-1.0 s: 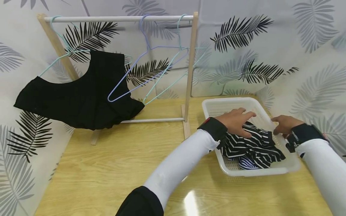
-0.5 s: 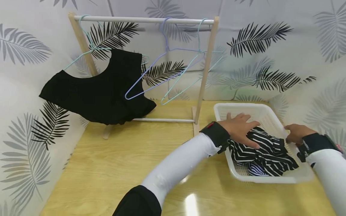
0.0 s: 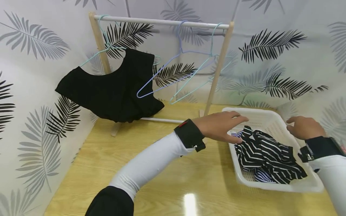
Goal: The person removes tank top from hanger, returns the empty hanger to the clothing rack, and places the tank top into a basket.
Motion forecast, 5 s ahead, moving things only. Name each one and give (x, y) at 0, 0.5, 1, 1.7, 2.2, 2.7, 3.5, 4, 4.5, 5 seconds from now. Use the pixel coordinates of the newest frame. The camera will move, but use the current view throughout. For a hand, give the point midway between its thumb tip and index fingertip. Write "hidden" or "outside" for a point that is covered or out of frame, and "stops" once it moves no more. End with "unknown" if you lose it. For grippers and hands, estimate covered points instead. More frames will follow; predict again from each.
black tank top: (115, 93) (115, 93) (115, 93) (120, 96) (125, 95) (126, 95) (123, 85) (117, 95) (96, 100) (89, 126)
mint green wire hanger: (108, 50) (108, 50) (108, 50) (109, 51) (119, 52) (119, 51) (112, 34) (101, 49) (73, 29) (89, 44)
left hand: (240, 129) (201, 104) (118, 69) (93, 73) (100, 68) (103, 65) (93, 54) (80, 62) (38, 51) (44, 57)
right hand: (278, 121) (236, 104) (218, 91) (215, 80) (213, 74) (212, 73) (212, 72) (212, 71) (214, 72) (223, 70)

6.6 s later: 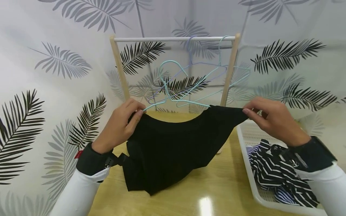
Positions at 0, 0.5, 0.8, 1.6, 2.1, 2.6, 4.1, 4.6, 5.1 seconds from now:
black tank top: (171, 147) (175, 145) (176, 145) (175, 146) (173, 151) (165, 156) (166, 161) stops
mint green wire hanger: (169, 101) (164, 101) (164, 101) (162, 102) (169, 100) (170, 105) (200, 120) (210, 117) (220, 112)
left hand: (147, 110) (144, 114) (144, 116) (144, 117) (151, 115) (153, 117) (165, 130) (161, 131) (157, 131)
right hand: (241, 111) (258, 115) (260, 118) (258, 125) (238, 131) (232, 128) (229, 126) (238, 125) (245, 122)

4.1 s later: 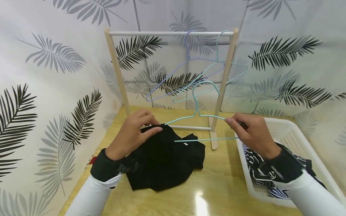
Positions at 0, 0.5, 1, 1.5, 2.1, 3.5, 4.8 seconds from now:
black tank top: (163, 158) (163, 159) (163, 159) (164, 160) (165, 166) stops
mint green wire hanger: (197, 116) (207, 113) (217, 109) (223, 105) (220, 106) (197, 120) (167, 93)
left hand: (162, 127) (158, 128) (154, 128) (148, 127) (160, 146) (166, 133) (128, 117)
right hand: (226, 123) (235, 122) (242, 119) (248, 117) (245, 118) (224, 127) (224, 95)

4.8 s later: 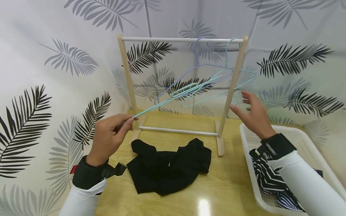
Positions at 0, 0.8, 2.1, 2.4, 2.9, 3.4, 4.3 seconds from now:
mint green wire hanger: (177, 96) (136, 72) (153, 66) (156, 67) stops
left hand: (138, 119) (115, 100) (134, 82) (136, 83) (138, 78) (145, 83) unknown
right hand: (233, 100) (226, 89) stops

